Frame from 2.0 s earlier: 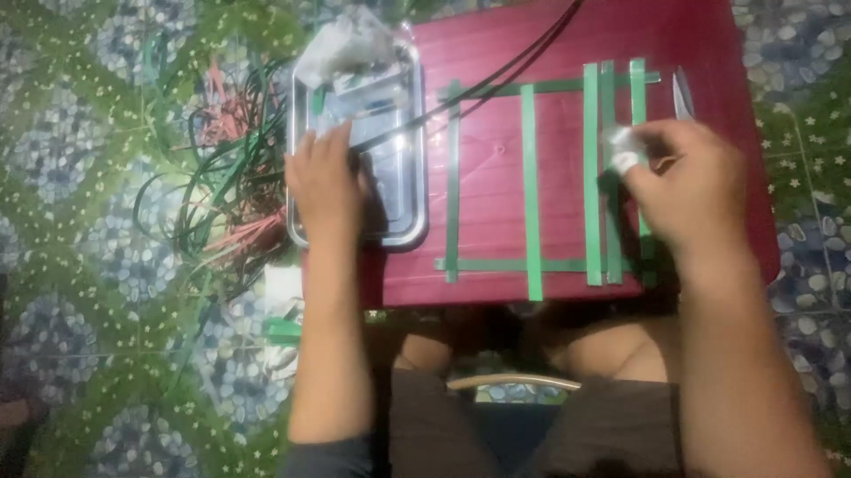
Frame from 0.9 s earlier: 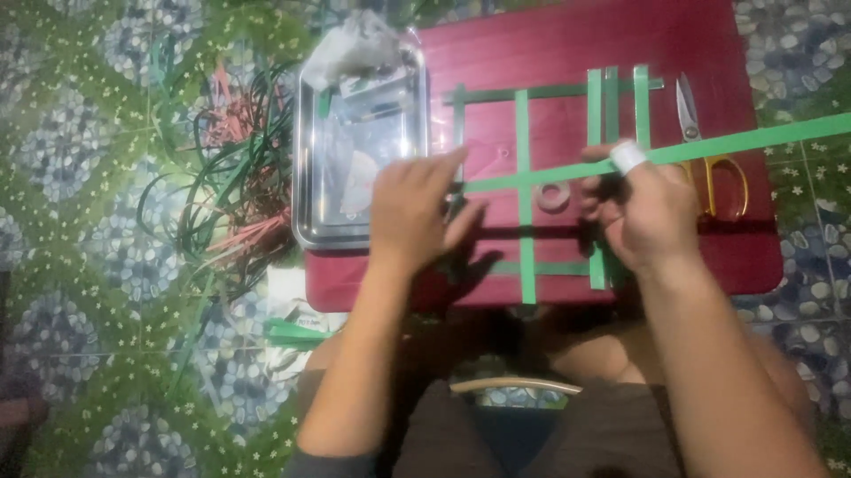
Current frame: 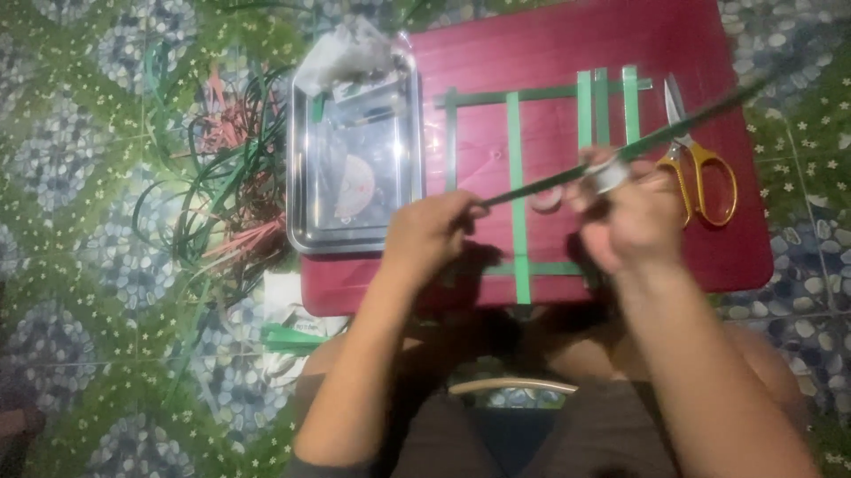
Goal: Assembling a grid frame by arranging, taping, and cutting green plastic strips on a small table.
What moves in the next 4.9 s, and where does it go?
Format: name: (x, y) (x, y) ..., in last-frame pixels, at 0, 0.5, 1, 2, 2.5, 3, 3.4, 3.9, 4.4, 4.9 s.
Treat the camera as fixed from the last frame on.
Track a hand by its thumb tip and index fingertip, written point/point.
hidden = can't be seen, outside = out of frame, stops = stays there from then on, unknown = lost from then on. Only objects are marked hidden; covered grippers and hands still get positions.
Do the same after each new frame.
long green plastic strip: (618, 157) (650, 150) (630, 151) (624, 149) (597, 168) (560, 172) (551, 186) (546, 168) (515, 203) (526, 224)
metal tray: (354, 149) (346, 146) (344, 146) (346, 122) stops
clear plastic protractor: (354, 187) (343, 183) (339, 175) (347, 166) stops
left hand: (463, 220)/(483, 205) (497, 222)/(487, 224) (402, 186)/(389, 171) (372, 166)/(382, 142) (503, 237)/(504, 216) (421, 224)/(405, 252) (416, 216)/(394, 246) (417, 208)/(397, 237) (470, 233)/(458, 241) (515, 242)/(527, 244)
right hand: (589, 157)/(587, 165) (566, 180)/(569, 192) (659, 122)/(652, 129) (649, 141)/(652, 127) (531, 187)/(526, 194) (753, 101)/(739, 101) (835, 82)/(804, 87) (764, 103)/(725, 102) (552, 180)/(562, 202) (523, 217)/(518, 208)

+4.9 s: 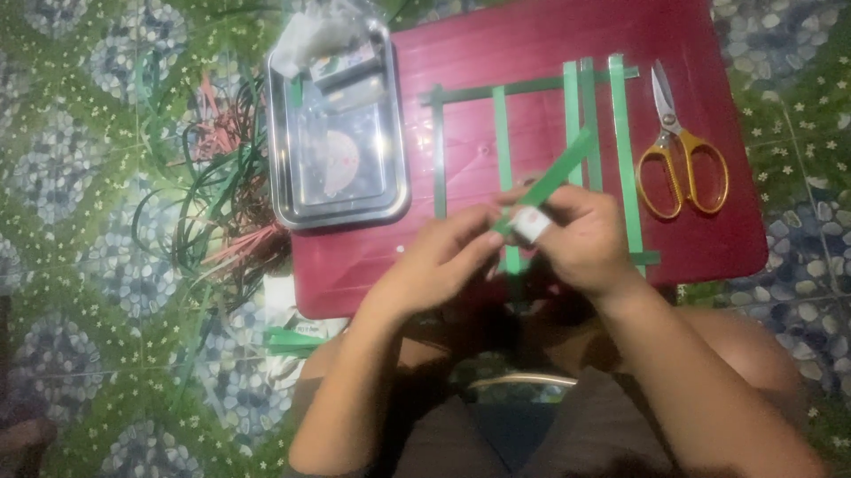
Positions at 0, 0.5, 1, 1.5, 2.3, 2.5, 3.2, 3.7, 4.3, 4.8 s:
long green plastic strip: (512, 219) (516, 216) (518, 215) (519, 218) (522, 216) (513, 209) (544, 211) (635, 147) (624, 138) (621, 141)
left hand: (502, 237)/(514, 239) (501, 246)/(520, 234) (495, 242)/(519, 232) (499, 242)/(521, 231) (503, 243)/(525, 232) (498, 231)/(519, 233) (493, 239)/(506, 248) (478, 225)/(482, 235) (408, 179)/(428, 190) (420, 179)/(438, 185)
right hand: (509, 212)/(504, 203) (548, 183)/(578, 134) (548, 184)/(583, 129) (563, 173)/(575, 142) (576, 161)/(576, 149) (544, 180)/(542, 184) (556, 179)/(543, 187) (586, 162)/(570, 163) (645, 125)/(629, 136) (638, 127)/(626, 135)

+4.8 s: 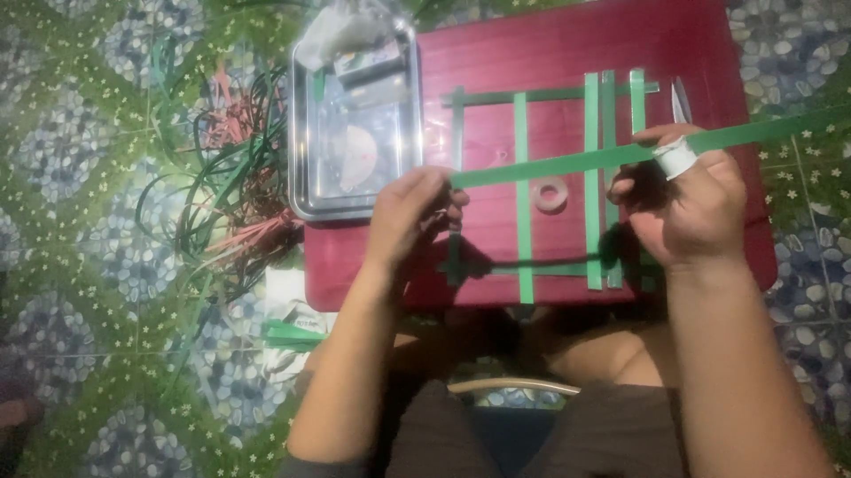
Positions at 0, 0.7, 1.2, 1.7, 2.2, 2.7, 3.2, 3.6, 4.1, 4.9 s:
long green plastic strip: (645, 151) (648, 155) (630, 131) (548, 100) (638, 115) (631, 116) (630, 116) (629, 115) (598, 115) (532, 96)
clear plastic protractor: (358, 158) (358, 158) (358, 158) (358, 158) (359, 144) (365, 151) (366, 153) (364, 153) (427, 172) (493, 189)
left hand: (443, 177)/(459, 184) (456, 183)/(463, 192) (516, 263)/(521, 249) (506, 232)/(508, 208) (399, 168)/(371, 151) (378, 169)/(345, 151) (376, 171)/(344, 153) (379, 172)/(341, 152) (449, 184)/(445, 168) (513, 212)/(510, 204)
right hand: (662, 139)/(649, 146) (648, 142)/(635, 151) (613, 150)/(596, 130) (566, 184)/(553, 163) (577, 167)/(565, 169) (574, 171)/(562, 168) (572, 171)/(555, 175) (570, 170)/(555, 175) (552, 185)/(547, 163) (533, 230)/(530, 189)

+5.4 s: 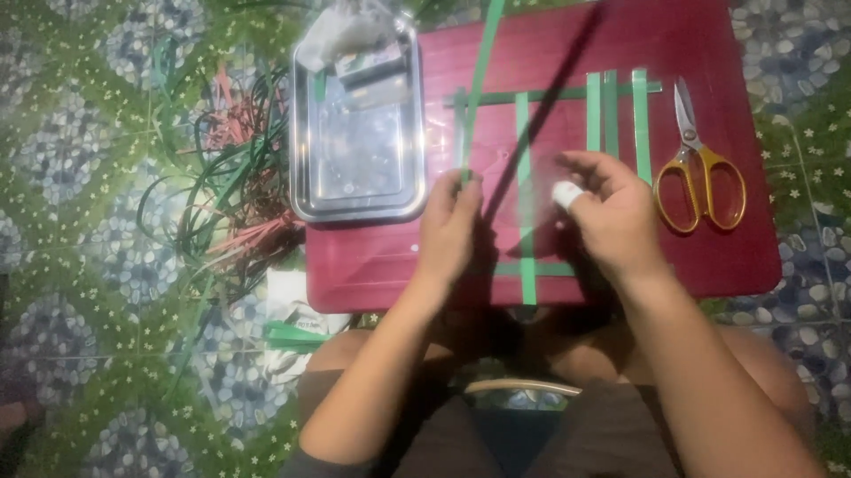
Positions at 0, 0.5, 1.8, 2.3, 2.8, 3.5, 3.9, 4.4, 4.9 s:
long green plastic strip: (477, 82) (534, 93) (504, 109) (511, 117) stops
clear plastic protractor: (539, 202) (546, 202) (535, 196) (530, 202) (527, 213) stops
left hand: (474, 184)/(478, 177) (486, 195)/(497, 175) (502, 194)/(513, 166) (505, 198)/(508, 168) (502, 201)/(507, 171) (497, 198)/(503, 171) (506, 201)/(510, 174) stops
right hand: (561, 189)/(562, 154) (570, 180)/(564, 155) (541, 200)/(543, 175) (529, 209)/(534, 177) (522, 219)/(524, 189) stops

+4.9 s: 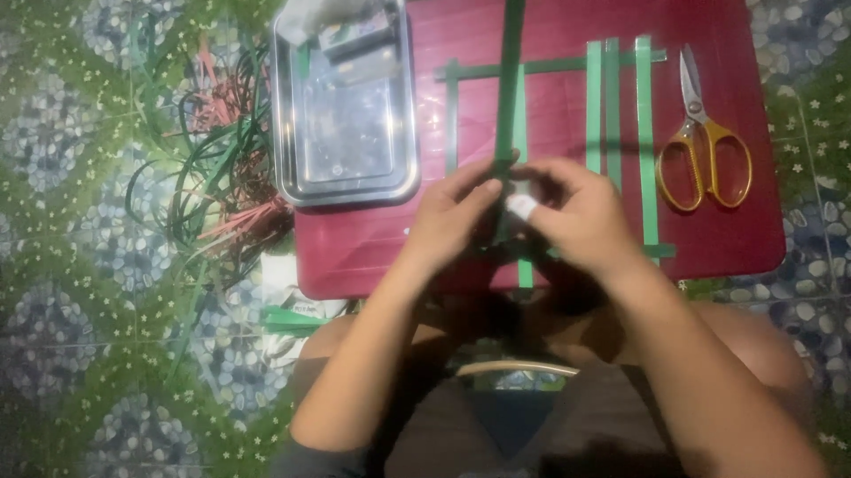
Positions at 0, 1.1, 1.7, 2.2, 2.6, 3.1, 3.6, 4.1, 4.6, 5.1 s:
long green plastic strip: (508, 90) (508, 93) (504, 90) (499, 91) (495, 94) (505, 94) (501, 92) (490, 92) (505, 97) (505, 96)
left hand: (505, 181)/(505, 156) (502, 183)/(500, 151) (494, 177)/(493, 149) (489, 179)/(489, 157) (498, 181)/(500, 162) (491, 181)/(493, 160) (510, 185)/(508, 160) (494, 180)/(491, 173) (493, 179)/(496, 167) (496, 187)/(498, 162)

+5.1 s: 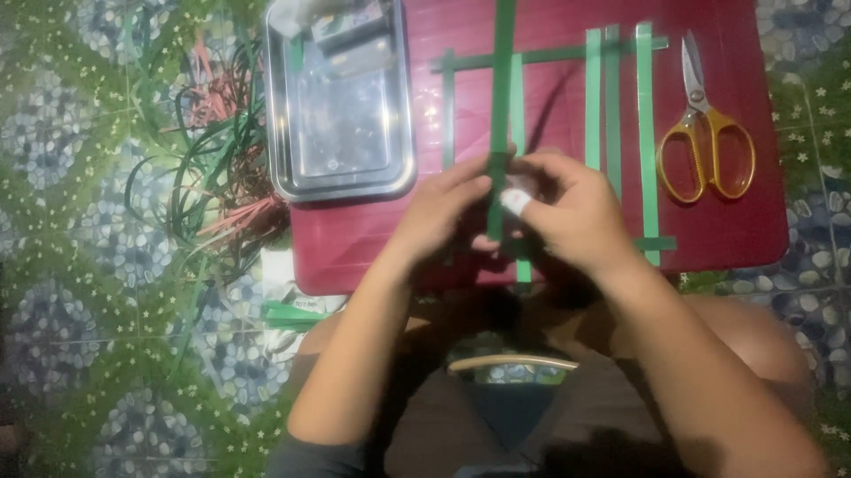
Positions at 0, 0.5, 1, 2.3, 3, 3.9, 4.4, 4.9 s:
long green plastic strip: (501, 86) (501, 84) (499, 84) (503, 80) (540, 83) (532, 88) (528, 91) (516, 88)
clear plastic protractor: (516, 189) (514, 190) (513, 188) (515, 187) (529, 208) (517, 216) (510, 222) (506, 231)
left hand: (493, 180)/(495, 154) (498, 178)/(499, 154) (500, 177)/(501, 153) (494, 172)/(491, 150) (517, 195)/(518, 171) (501, 189)/(499, 184) (492, 189)/(492, 188) (481, 191)/(483, 191)
right hand: (505, 193)/(509, 163) (504, 198)/(505, 167) (504, 196)/(507, 162) (512, 196)/(514, 161) (531, 178)/(534, 156) (516, 187)/(518, 181) (511, 190)/(511, 183) (500, 195)/(501, 177)

